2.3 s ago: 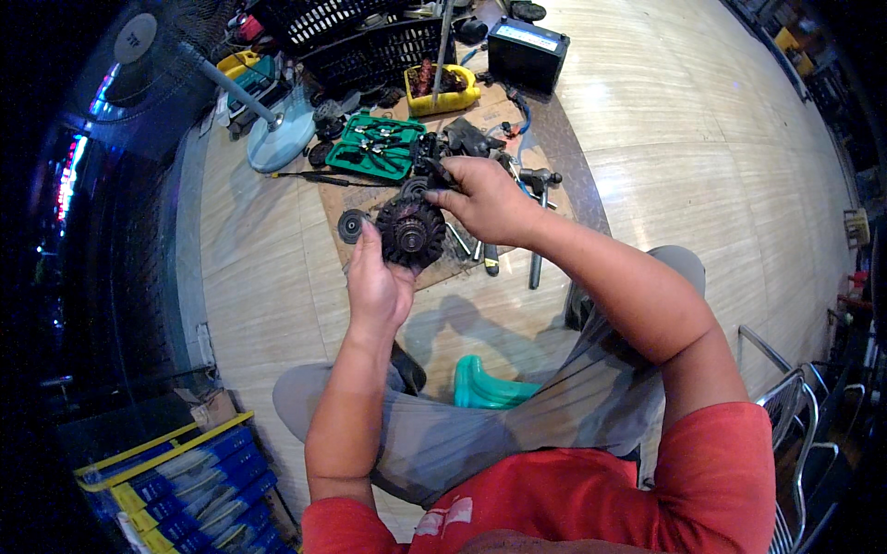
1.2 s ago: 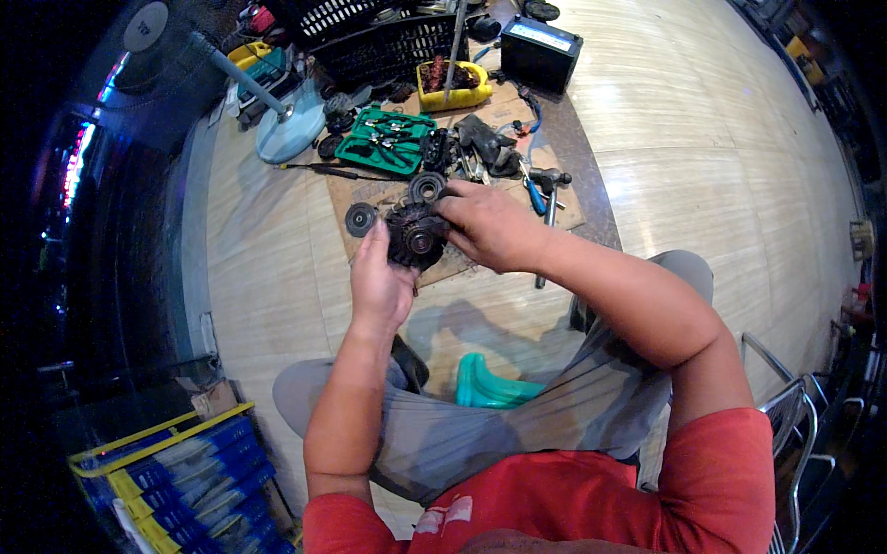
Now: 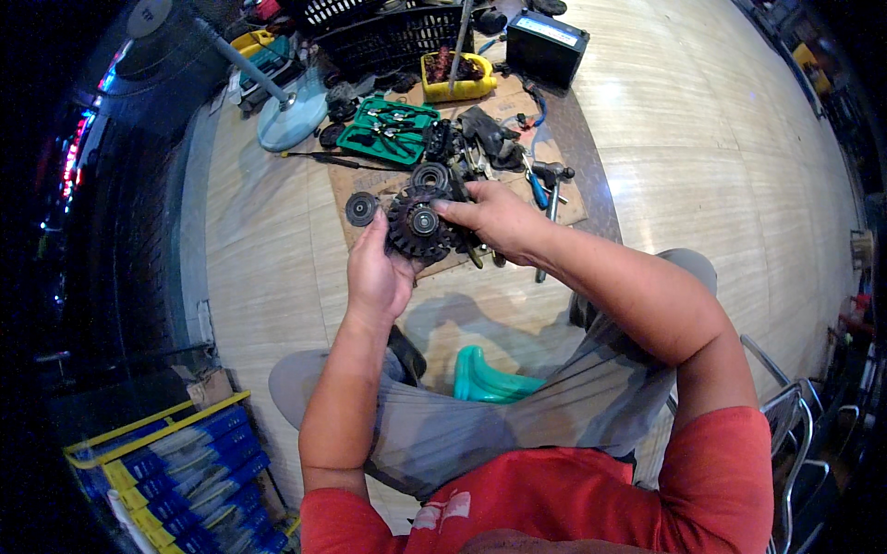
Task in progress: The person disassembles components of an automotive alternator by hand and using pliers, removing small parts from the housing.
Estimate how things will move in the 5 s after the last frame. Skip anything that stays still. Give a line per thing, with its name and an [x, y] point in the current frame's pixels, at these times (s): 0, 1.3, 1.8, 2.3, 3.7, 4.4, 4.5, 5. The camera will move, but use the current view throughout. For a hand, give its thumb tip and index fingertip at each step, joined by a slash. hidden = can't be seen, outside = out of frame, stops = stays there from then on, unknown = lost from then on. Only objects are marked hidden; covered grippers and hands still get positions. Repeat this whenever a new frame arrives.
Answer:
black slotted rotor with metal shaft: [421, 224] [420, 213] [420, 200] [416, 200] [420, 197] [422, 197] stops
pliers with grimy yellow handles: [467, 222] [472, 207] [471, 207] [471, 209] [465, 178] [475, 201] stops
left hand: [377, 211]/[409, 199] [379, 206]/[412, 190] [383, 206]/[411, 189] [372, 205]/[412, 185] [374, 204]/[435, 203] [386, 208]/[425, 217] stops
right hand: [434, 205]/[438, 214] [444, 196]/[444, 203] [447, 188]/[441, 199] [447, 192]/[439, 203] [448, 203]/[449, 183] [452, 190]/[452, 195] stops

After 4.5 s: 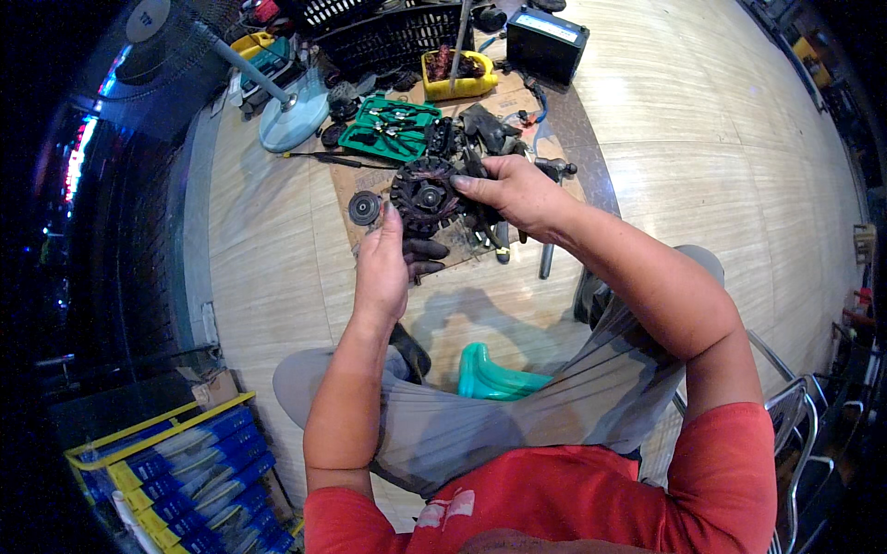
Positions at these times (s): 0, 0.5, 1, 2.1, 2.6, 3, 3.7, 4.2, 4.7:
black slotted rotor with metal shaft: [425, 194] [430, 192] [426, 195] [423, 187] [402, 205] [393, 211] [393, 217] stops
pliers with grimy yellow handles: [478, 197] [483, 200] [477, 197] [469, 194] hidden hidden [459, 224] stops
left hand: [387, 205]/[428, 212] [386, 203]/[427, 208] [423, 219]/[404, 201] [431, 213]/[415, 176] [344, 203]/[397, 168] [331, 198]/[387, 161] [326, 198]/[390, 163] [330, 198]/[396, 167] [335, 195]/[400, 168]
right hand: [456, 186]/[455, 193] [455, 183]/[455, 196] [452, 190]/[458, 206] [459, 214]/[466, 194] [460, 234]/[449, 215] [464, 244]/[436, 216] [464, 255]/[424, 223] [467, 255]/[423, 230] [468, 256]/[422, 233]

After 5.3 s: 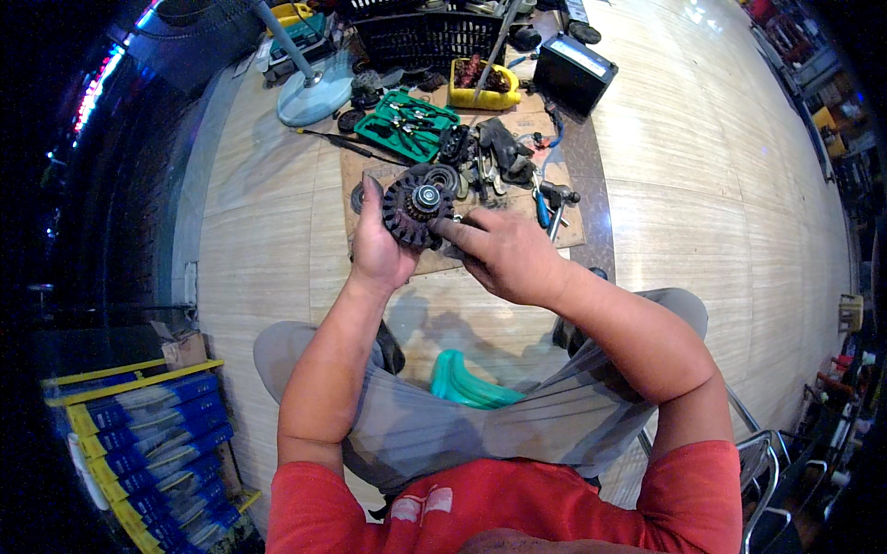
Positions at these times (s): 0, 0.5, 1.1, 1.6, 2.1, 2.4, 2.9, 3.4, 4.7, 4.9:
black slotted rotor with metal shaft: [419, 211] [420, 210] [429, 216] [432, 221] [421, 218] [414, 216] [409, 215] [409, 219] [417, 230] [413, 238]
pliers with grimy yellow handles: [470, 240] [470, 245] [474, 223] [469, 222] [472, 215] [480, 211] [481, 209] [477, 214] [521, 179] [506, 204]
left hand: [364, 176]/[431, 167] [370, 179]/[426, 170] [378, 186]/[420, 172] [385, 190]/[424, 176] [369, 187]/[426, 176] [361, 185]/[422, 171] [351, 186]/[416, 176] [344, 187]/[411, 177] [353, 188]/[426, 182] [345, 198]/[418, 192]
right hand: [468, 260]/[440, 224] [453, 259]/[446, 254] [450, 240]/[454, 234] [452, 240]/[462, 238] [455, 233]/[461, 231] [461, 225]/[469, 224] [464, 228]/[470, 227] [461, 231]/[467, 233] [508, 201]/[499, 191] [502, 233]/[495, 217]

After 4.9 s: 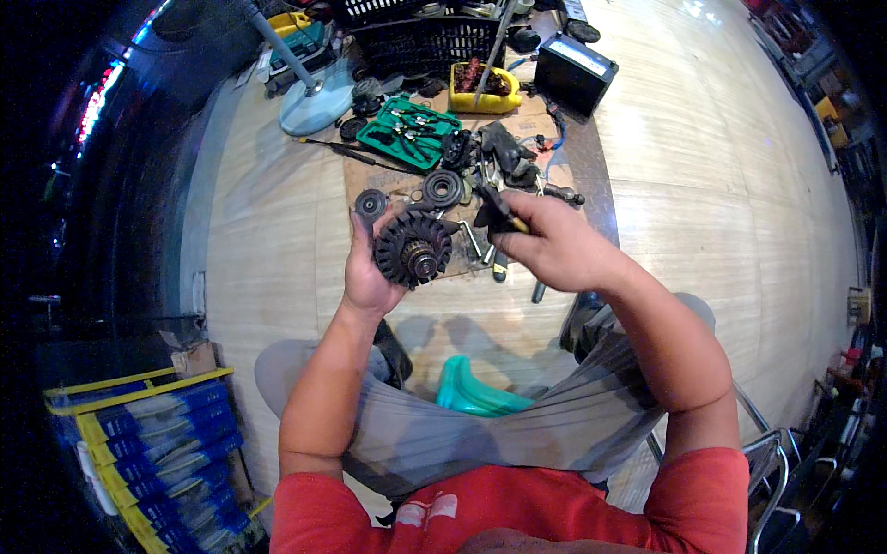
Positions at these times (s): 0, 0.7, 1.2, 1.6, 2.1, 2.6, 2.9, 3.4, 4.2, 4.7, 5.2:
black slotted rotor with metal shaft: [413, 249] [410, 259] [423, 266] [430, 267] [432, 269] [430, 268] [435, 266] [428, 272] [432, 275] [431, 277] [421, 275]
pliers with grimy yellow handles: [504, 212] [478, 242] [471, 260] [469, 262] [467, 263] [464, 263] [466, 263] [460, 264] [461, 261] [460, 264] [454, 253]
left hand: [343, 211]/[417, 202] [360, 223]/[413, 219] [403, 235]/[434, 233] [413, 237]/[441, 234] [419, 238]/[444, 237] [406, 232]/[439, 235] [415, 235]/[442, 235] [404, 231]/[441, 236] [415, 239]/[444, 237] [414, 239]/[446, 239] [396, 232]/[433, 235]
right hand: [500, 242]/[494, 226] [492, 265]/[492, 248] [498, 273]/[489, 256] [497, 275]/[493, 263] [495, 277]/[493, 266] [491, 277]/[489, 267] [490, 276]/[493, 268] [487, 268]/[486, 260] [489, 265]/[486, 257] [484, 265]/[487, 259] [478, 261]/[478, 245]

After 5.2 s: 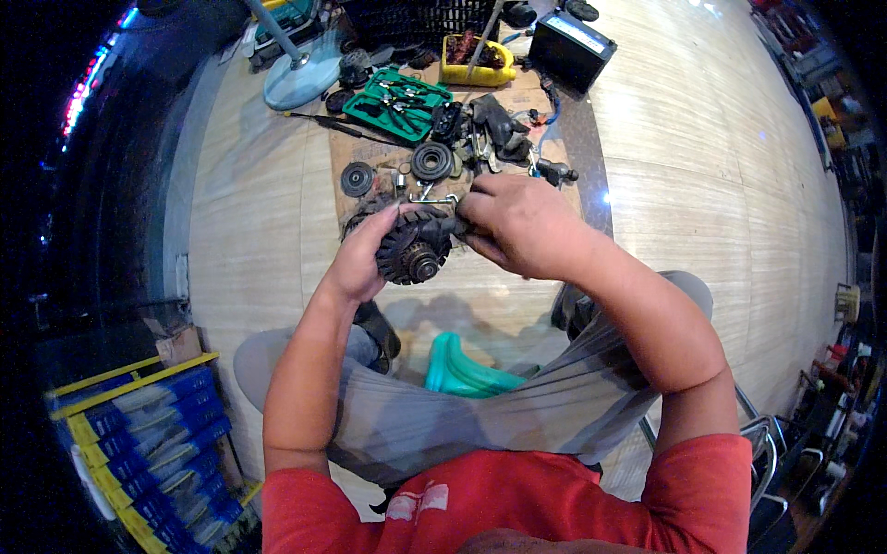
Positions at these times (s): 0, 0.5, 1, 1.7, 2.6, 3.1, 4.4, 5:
black slotted rotor with metal shaft: [413, 249] [427, 260] [424, 265] [427, 260] [451, 280] [457, 306] [437, 223] [457, 225]
pliers with grimy yellow handles: [450, 226] [440, 243] [436, 254] [449, 227] [450, 192] [466, 151] hidden hidden
left hand: [387, 203]/[426, 207] [400, 202]/[443, 216] [403, 209]/[444, 229] [391, 198]/[445, 217] [435, 227]/[471, 242] [466, 275]/[483, 290] [399, 175]/[439, 174] [430, 184]/[463, 190]
right hand: [476, 234]/[476, 218] [461, 251]/[453, 239] [460, 265]/[447, 247] [459, 237]/[448, 215] [452, 206]/[454, 189] [460, 172]/[466, 157] [426, 139]/[434, 165] [449, 198]/[450, 190]

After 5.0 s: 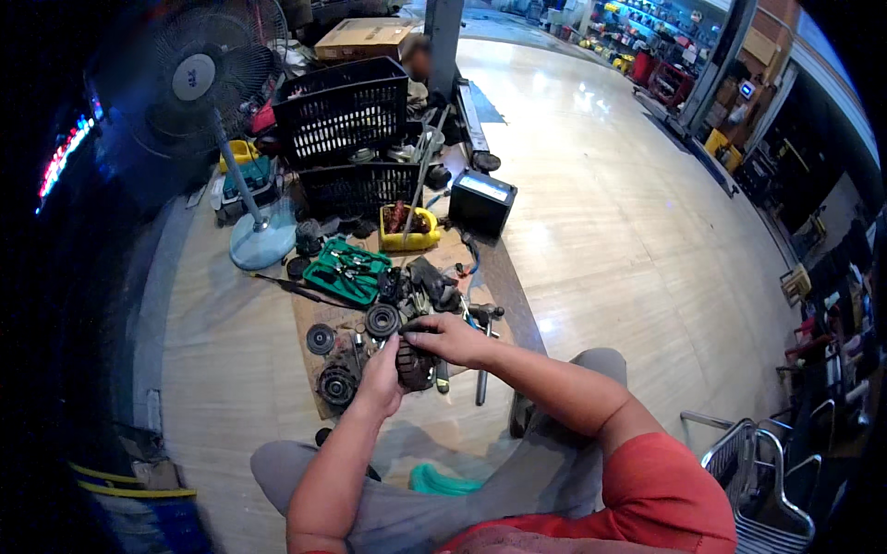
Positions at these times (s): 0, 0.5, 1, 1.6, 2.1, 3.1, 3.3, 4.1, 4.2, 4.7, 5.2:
black slotted rotor with metal shaft: [414, 360] [399, 334] [410, 330] [395, 343] [381, 339] [396, 348] [393, 350] [410, 364] [406, 364] [360, 341] [361, 337]
left hand: [390, 333]/[414, 335] [373, 322]/[395, 313] [390, 335]/[393, 316] [412, 350]/[387, 329] [384, 333]/[371, 323] [411, 358]/[383, 329] [408, 362]/[378, 332] [419, 380]/[396, 348] [417, 378]/[392, 349] [371, 338]/[357, 327] [373, 334]/[358, 324]
right hand: [406, 341]/[405, 336] [407, 362]/[398, 309] [425, 342]/[400, 309] [412, 337]/[399, 320] [420, 315]/[420, 312] [451, 256]/[449, 257] [462, 255]/[465, 244] [431, 339]/[433, 334] [433, 338]/[436, 334] [442, 330]/[444, 325] [442, 329]/[444, 321]

